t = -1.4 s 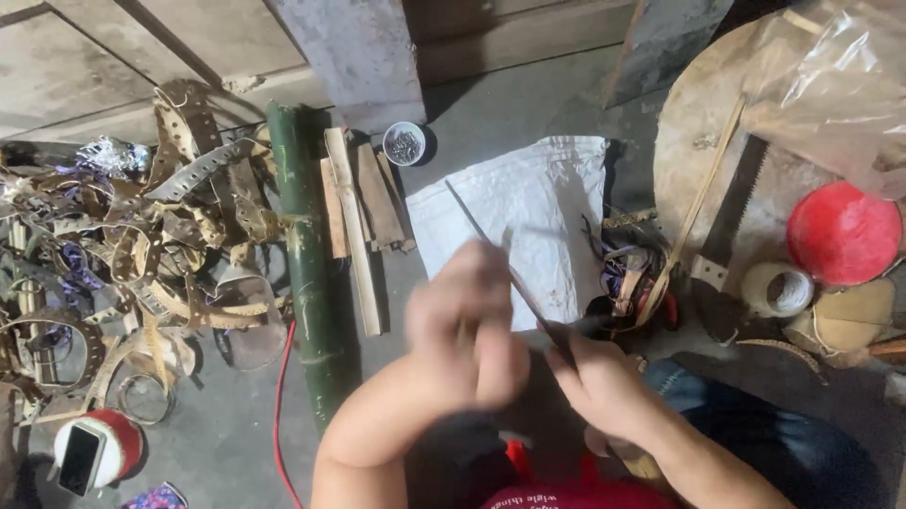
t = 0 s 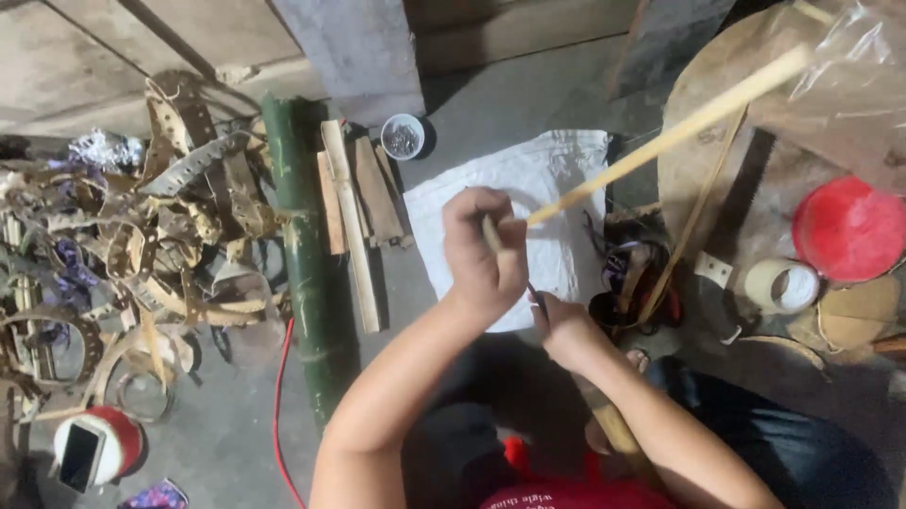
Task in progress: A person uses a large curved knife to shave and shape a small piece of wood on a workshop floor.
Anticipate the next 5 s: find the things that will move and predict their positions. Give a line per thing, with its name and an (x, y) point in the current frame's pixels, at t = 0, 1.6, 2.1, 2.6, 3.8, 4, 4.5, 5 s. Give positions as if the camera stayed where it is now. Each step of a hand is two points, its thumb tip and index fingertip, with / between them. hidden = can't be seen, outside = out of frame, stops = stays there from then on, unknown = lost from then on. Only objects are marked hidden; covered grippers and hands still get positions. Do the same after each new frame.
large curved knife: (546, 317) (563, 311) (585, 325) (574, 315) (577, 308) (541, 357) (555, 332) (547, 358)
long bamboo strip: (495, 243) (361, 279) (316, 292) (268, 376) (294, 328) (370, 278) (362, 285) (348, 291)
pale bamboo strip: (665, 139) (575, 118) stops
left hand: (498, 220)/(493, 206) (208, 369)/(312, 344) (105, 395)/(210, 358) outside (75, 453)/(198, 400) (172, 358)/(276, 335) (165, 372)/(277, 362) (146, 377)/(262, 365)
right hand: (532, 306)/(536, 302) (559, 321)/(560, 311) (574, 338)/(580, 348) (574, 329)/(576, 326) (565, 333)/(565, 338) (535, 351)/(549, 370) (548, 343)/(553, 351) (544, 354)/(558, 368)

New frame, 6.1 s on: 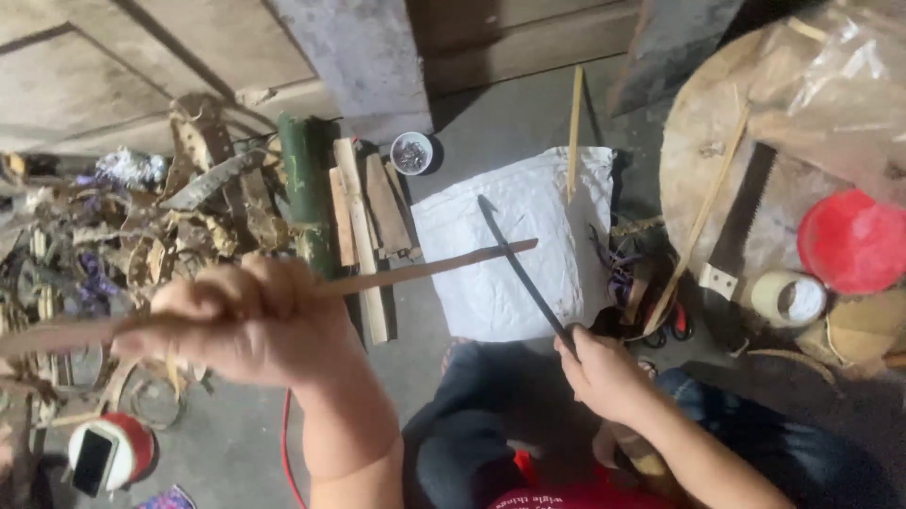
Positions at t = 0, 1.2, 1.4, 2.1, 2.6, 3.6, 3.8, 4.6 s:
large curved knife: (569, 344) (638, 339) (630, 351) (630, 351) (630, 351) (651, 340) (675, 327) (637, 423)
long bamboo strip: (311, 291) (416, 265) (475, 265) (522, 272) (499, 279) (487, 250) (492, 254) (540, 306)
left hand: (160, 336)/(134, 342) (224, 237)/(276, 244) (258, 222)/(309, 236) (257, 258)/(347, 273) (251, 319)/(349, 323) (463, 247)/(525, 253) (472, 257)/(523, 260) (535, 306)/(565, 308)
right hand: (559, 353)/(562, 359) (600, 307)/(625, 294) (661, 259)/(614, 247) (809, 188)/(722, 203) (752, 191)/(700, 209) (624, 317)/(638, 313) (644, 309)/(648, 309) (666, 420)/(575, 296)

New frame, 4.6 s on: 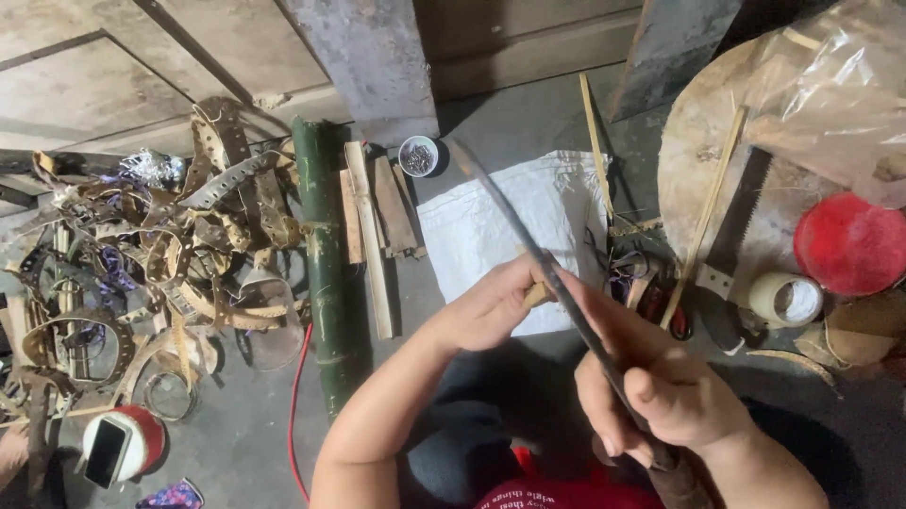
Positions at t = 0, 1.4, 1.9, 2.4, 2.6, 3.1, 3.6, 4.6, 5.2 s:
large curved knife: (620, 389) (589, 354) (602, 374) (561, 327) (557, 320) (555, 322) (542, 295) (543, 322) (538, 350)
long bamboo strip: (537, 293) (536, 284) (544, 301) (514, 270) (516, 273) (522, 282) (486, 213) (455, 228) (395, 139)
green-backed bamboo strip: hidden hidden hidden hidden hidden hidden hidden (425, 226) (359, 195)
left hand: (531, 292)/(560, 296) (514, 290)/(544, 297) (513, 294)/(547, 301) (441, 292)/(443, 216) (512, 237)/(399, 166) (544, 291)/(525, 247) (502, 224)/(480, 187) (471, 232)/(497, 219) (393, 179)/(387, 125)
right hand: (644, 384)/(567, 279) (619, 400)/(561, 296) (627, 388)/(567, 288) (546, 279)/(526, 236) (543, 279)/(526, 248) (535, 323)/(540, 314) (536, 304)/(540, 302) (528, 322)/(526, 341) (547, 373)/(526, 353)

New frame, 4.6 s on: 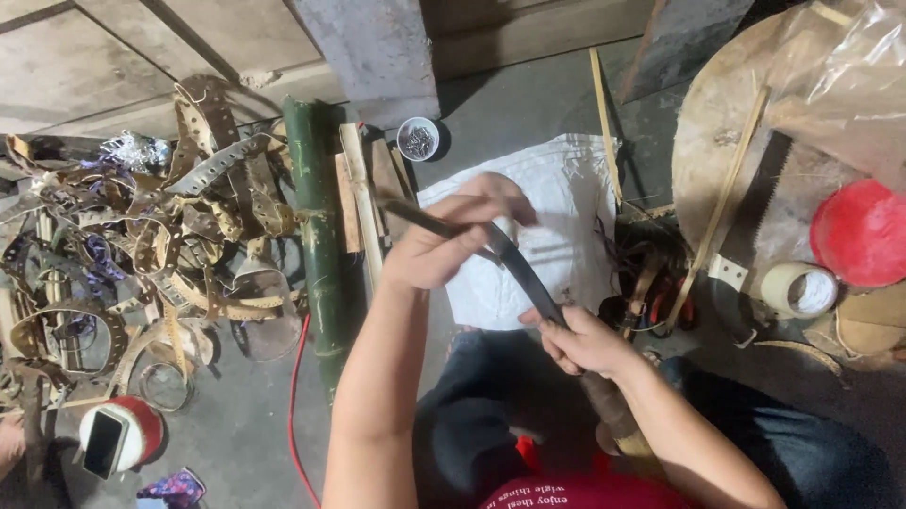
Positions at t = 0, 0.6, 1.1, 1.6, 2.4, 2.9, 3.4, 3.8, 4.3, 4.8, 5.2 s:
large curved knife: (556, 320) (551, 350) (575, 320) (575, 330) (575, 330) (575, 325) (574, 315) (731, 374) (660, 403) (646, 400) (642, 406)
long bamboo strip: (467, 226) (398, 125) (365, 158) (371, 211) (580, 155) (420, 223) (459, 241) (553, 281) (565, 285) (560, 283) (557, 284)
green-backed bamboo strip: (432, 222) (357, 187) (333, 212) (348, 202) (340, 247) stops
left hand: (484, 230)/(514, 217) (397, 169)/(389, 108) (341, 176)/(342, 123) (319, 156)/(339, 123) (295, 196)/(254, 201) (386, 203)/(437, 193) (453, 240)/(484, 254) (542, 283)/(554, 288) (550, 282)/(564, 285) (551, 283)/(570, 285) (548, 285)/(565, 290)
right hand: (538, 315)/(535, 335) (559, 369)/(535, 347) (559, 331)/(584, 318) (505, 245)/(499, 261) (580, 256)/(560, 280) (524, 290)/(537, 263) (542, 287)/(554, 292) (761, 367)/(621, 266) (661, 385)/(573, 291) (649, 388)/(573, 285) (649, 395)/(567, 290)

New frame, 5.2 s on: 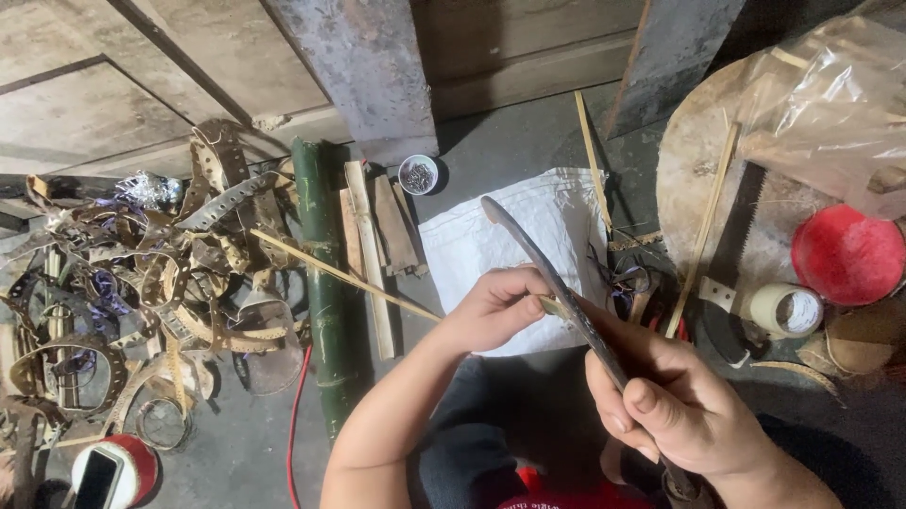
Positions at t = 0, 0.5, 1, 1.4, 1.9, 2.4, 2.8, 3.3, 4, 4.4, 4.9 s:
large curved knife: (612, 368) (609, 366) (610, 368) (610, 381) (617, 384) (594, 351) (591, 335) (567, 343) (563, 345) (573, 339) (572, 334)
long bamboo strip: (549, 304) (548, 304) (549, 303) (554, 315) (553, 320) (545, 300) (536, 274) (509, 280) (486, 273) (510, 254) (336, 307)
thin bamboo sliver: hidden hidden hidden hidden hidden hidden hidden (534, 261) (528, 236) (567, 227) (490, 229)
left hand: (541, 305)/(557, 310) (541, 305)/(558, 310) (542, 306)/(558, 310) (546, 311)/(565, 315) (547, 299)/(550, 310) (545, 295)/(555, 289) (489, 301)/(475, 291) (520, 290)/(518, 279) (480, 286)/(489, 262) (509, 266)/(532, 253) (287, 252)/(258, 306)
right hand: (633, 392)/(557, 306) (631, 395)/(563, 303) (628, 395)/(561, 302) (634, 402)/(561, 315) (635, 383)/(557, 321) (609, 358)/(552, 291) (602, 346)/(555, 285) (556, 318)/(524, 281) (523, 281)/(523, 267) (544, 338)/(541, 314) (554, 330)/(563, 354)

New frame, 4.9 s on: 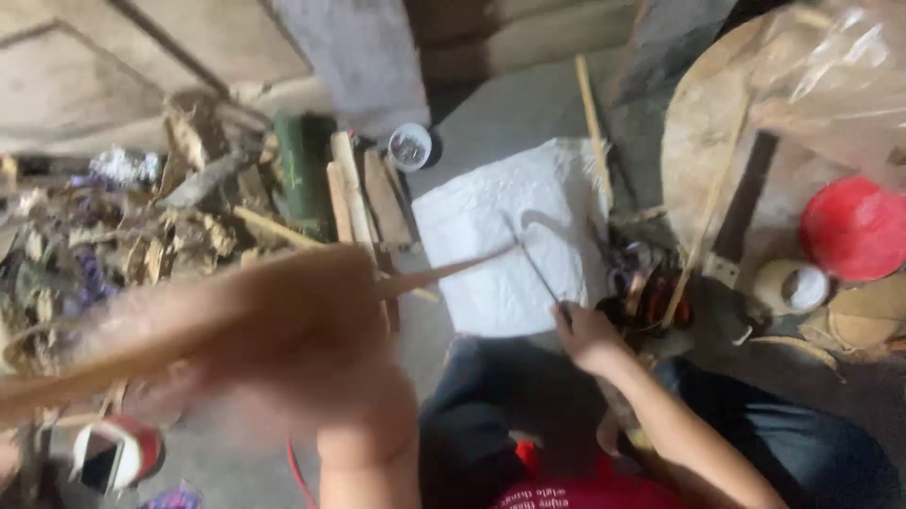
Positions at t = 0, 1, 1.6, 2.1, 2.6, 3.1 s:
large curved knife: (569, 320) (582, 342) stops
long bamboo strip: (311, 308) (341, 225) (386, 322) (406, 356) (373, 293) (476, 224)
pale bamboo strip: (593, 127) (593, 127) (593, 127) (603, 122) (626, 170) (626, 170)
thin bamboo sliver: (481, 219) (364, 222) (585, 94) (579, 120) (620, 189) (660, 161)
left hand: (251, 250)/(224, 310) (247, 166)/(275, 150) (298, 252)/(315, 259) (354, 290)/(356, 292) (290, 243)/(303, 244) (543, 222)/(564, 235)
right hand: (551, 315)/(560, 339) (501, 307)/(494, 318) (602, 198)/(615, 190) (589, 203)/(605, 189) (607, 239)/(623, 222) (640, 301)/(627, 278)

